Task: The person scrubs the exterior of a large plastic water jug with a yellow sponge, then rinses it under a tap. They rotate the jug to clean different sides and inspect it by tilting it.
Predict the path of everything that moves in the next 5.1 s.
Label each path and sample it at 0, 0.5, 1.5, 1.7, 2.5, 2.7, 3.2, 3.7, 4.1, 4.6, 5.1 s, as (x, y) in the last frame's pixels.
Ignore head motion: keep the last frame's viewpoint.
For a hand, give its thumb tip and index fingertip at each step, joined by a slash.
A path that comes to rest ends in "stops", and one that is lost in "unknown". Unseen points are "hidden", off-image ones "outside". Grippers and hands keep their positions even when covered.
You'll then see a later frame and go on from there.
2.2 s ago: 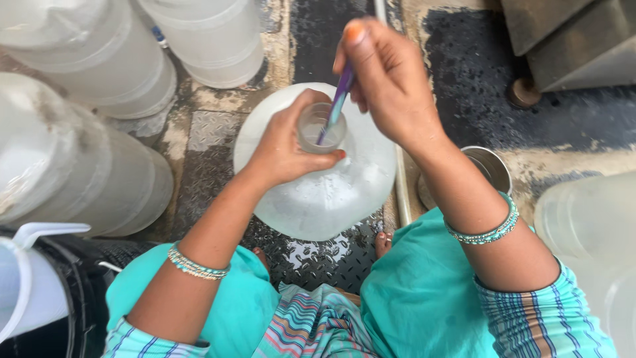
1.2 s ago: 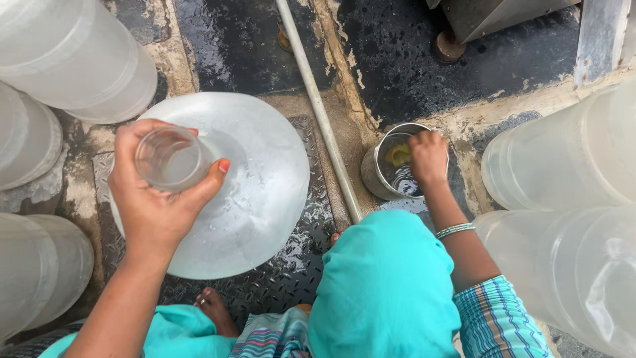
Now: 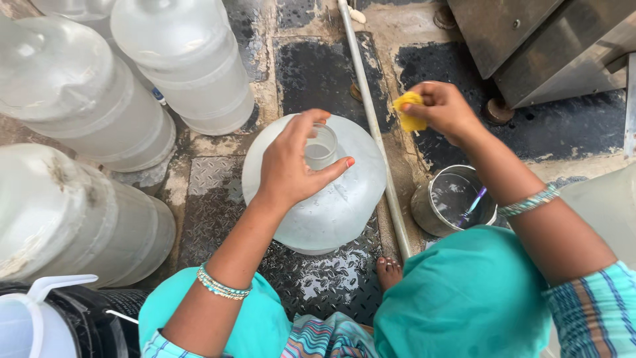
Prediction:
large translucent plastic water jug: (314, 184) (255, 172) (249, 170) (252, 167) (254, 164) (255, 162) (244, 164) (251, 163) stops
yellow sponge: (409, 110) (251, 195) (278, 130) (283, 165) (260, 190) (292, 151) (293, 139) (316, 153) (344, 164) (299, 140) (338, 161)
left hand: (346, 159)/(324, 122) (226, 126)/(217, 120) (186, 109)/(182, 111) (189, 113)/(186, 115) (184, 105)/(179, 108) (194, 110)/(189, 113) (174, 112)/(169, 115) (173, 109)/(172, 110) (175, 116)/(177, 117) (175, 115)/(179, 110) (157, 114)/(162, 113)
right hand: (406, 109)/(407, 101) (258, 230)/(246, 189) (288, 177)/(288, 134) (277, 204)/(291, 157) (244, 239)/(269, 178) (281, 193)/(297, 152) (306, 172)/(303, 137) (331, 167)/(326, 150) (355, 167)/(347, 165) (329, 166)/(308, 141) (347, 169)/(339, 159)

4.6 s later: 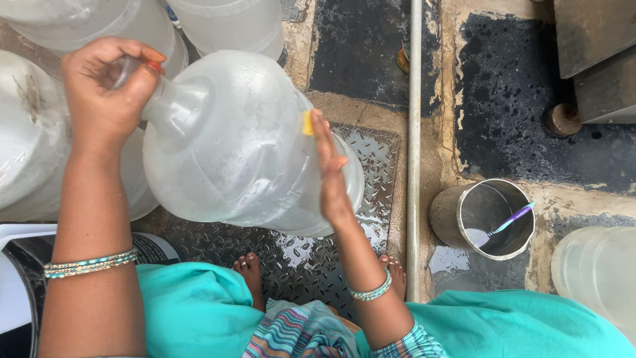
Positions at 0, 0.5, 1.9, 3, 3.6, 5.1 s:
large translucent plastic water jug: (248, 144) (246, 142) (263, 137) (254, 142) (248, 143) (287, 141)
yellow sponge: (309, 123) (354, 151) (321, 155) (292, 92) (274, 106) (462, 160)
left hand: (146, 67)/(151, 61) (128, 60)/(135, 59) (118, 59)/(117, 57) (119, 60)/(133, 66) (163, 88)/(150, 65) (206, 94)/(183, 90)
right hand: (340, 165)/(323, 122) (362, 164)/(356, 146) (313, 208)/(334, 158) (327, 125)/(308, 79) (259, 175)/(270, 113) (458, 159)/(462, 159)

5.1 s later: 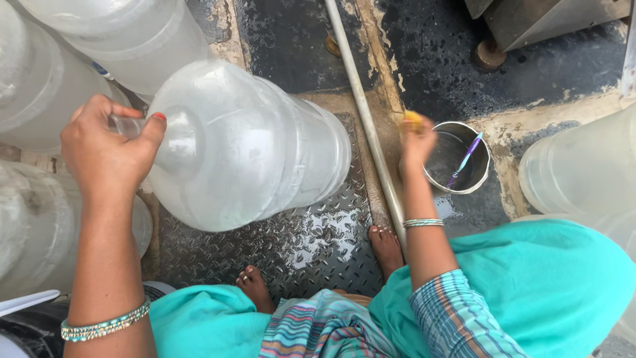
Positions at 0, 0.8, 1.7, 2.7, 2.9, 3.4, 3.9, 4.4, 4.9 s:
large translucent plastic water jug: (243, 145) (242, 144) (243, 149) (235, 145) (231, 145) (224, 143) (223, 146) (224, 147) (213, 153)
yellow sponge: (411, 120) (433, 122) (274, 128) (264, 155) (340, 145) (259, 79) (253, 210) (225, 204) (218, 135)
left hand: (155, 123)/(133, 126) (133, 114)/(113, 125) (132, 122)/(110, 128) (120, 117)/(98, 126) (119, 116)/(98, 123) (153, 124)/(122, 107) (159, 116)/(130, 111) (162, 108)/(138, 104) (156, 108)/(149, 108)
right hand: (407, 120)/(411, 120) (431, 124)/(432, 119) (294, 163)/(280, 124) (273, 204)/(275, 155) (326, 162)/(338, 135) (286, 101)/(266, 75) (235, 254)/(234, 207) (228, 261)/(203, 209) (194, 223)/(194, 146)

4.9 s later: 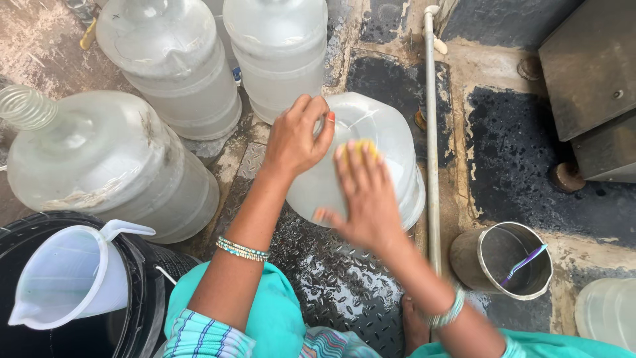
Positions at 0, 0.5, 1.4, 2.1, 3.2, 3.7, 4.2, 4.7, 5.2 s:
large translucent plastic water jug: (355, 162) (347, 176) (344, 178) (352, 173) (353, 166) (355, 169) (356, 178) (361, 182) (356, 178)
yellow sponge: (360, 150) (411, 164) (427, 193) hidden (365, 201) (376, 192) (388, 182) (418, 191) (438, 209)
left hand: (333, 117)/(325, 114) (312, 113)/(308, 111) (282, 125)/(271, 124) (286, 123)/(273, 122) (288, 116)/(275, 116) (285, 117)/(269, 120) (302, 132)/(275, 128) (312, 138)/(302, 111) (311, 135)/(295, 128)
right hand: (313, 210)/(334, 152) (425, 190)/(419, 164) (426, 208)/(416, 182) (459, 231)/(415, 219) (357, 251)/(368, 208) (464, 225)/(419, 214) (411, 224)/(405, 182) (404, 229)/(422, 195) (438, 209)/(439, 197)

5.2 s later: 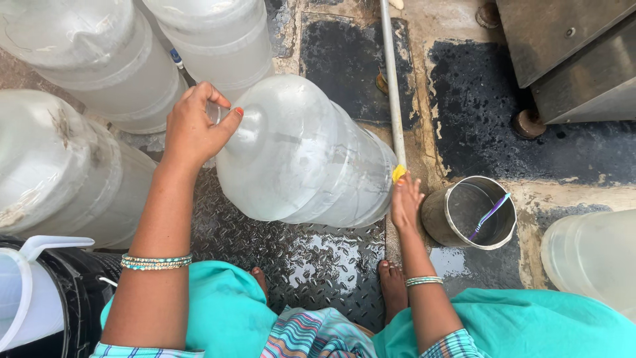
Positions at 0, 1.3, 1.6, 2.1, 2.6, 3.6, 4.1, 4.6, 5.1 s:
large translucent plastic water jug: (300, 153) (308, 147) (307, 144) (300, 151) (301, 146) (311, 144) (315, 148) (305, 137) (306, 147)
yellow sponge: (399, 174) (406, 172) (396, 186) (362, 125) (346, 107) (287, 162) (298, 150) (318, 120) (364, 117)
left hand: (242, 112)/(223, 107) (226, 109)/(210, 108) (228, 103)/(210, 102) (231, 105)/(216, 103) (254, 115)/(233, 101) (267, 100)/(247, 91) (277, 106)/(273, 99) (289, 105)/(282, 100) (266, 88)/(261, 90)
right hand: (397, 173)/(400, 162) (411, 177)/(402, 170) (384, 191)/(397, 186) (374, 124)/(370, 115) (360, 135)/(348, 103) (274, 233)/(278, 161) (260, 218)/(281, 149) (277, 180)/(301, 123) (370, 145)/(367, 108)

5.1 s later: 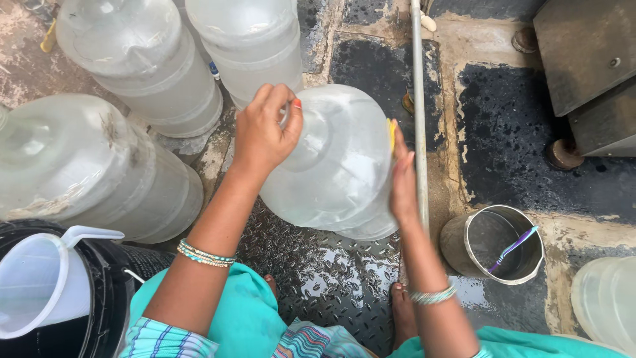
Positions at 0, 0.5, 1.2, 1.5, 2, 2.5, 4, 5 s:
yellow sponge: (392, 134) (376, 124) (346, 209) (366, 185) (377, 162) (357, 167) (370, 175) (398, 187)
left hand: (297, 102)/(291, 104) (293, 100)/(283, 97) (300, 98)/(288, 98) (298, 101)/(287, 99) (269, 121)/(262, 119) (261, 129)/(245, 129) (250, 120)/(234, 122) (249, 120)/(234, 121)
right hand: (397, 163)/(395, 125) (363, 168)/(367, 124) (304, 237)/(353, 198) (310, 230)/(357, 192) (383, 189)/(389, 154) (365, 206)/(365, 160) (368, 218)/(372, 177) (382, 212)/(400, 186)

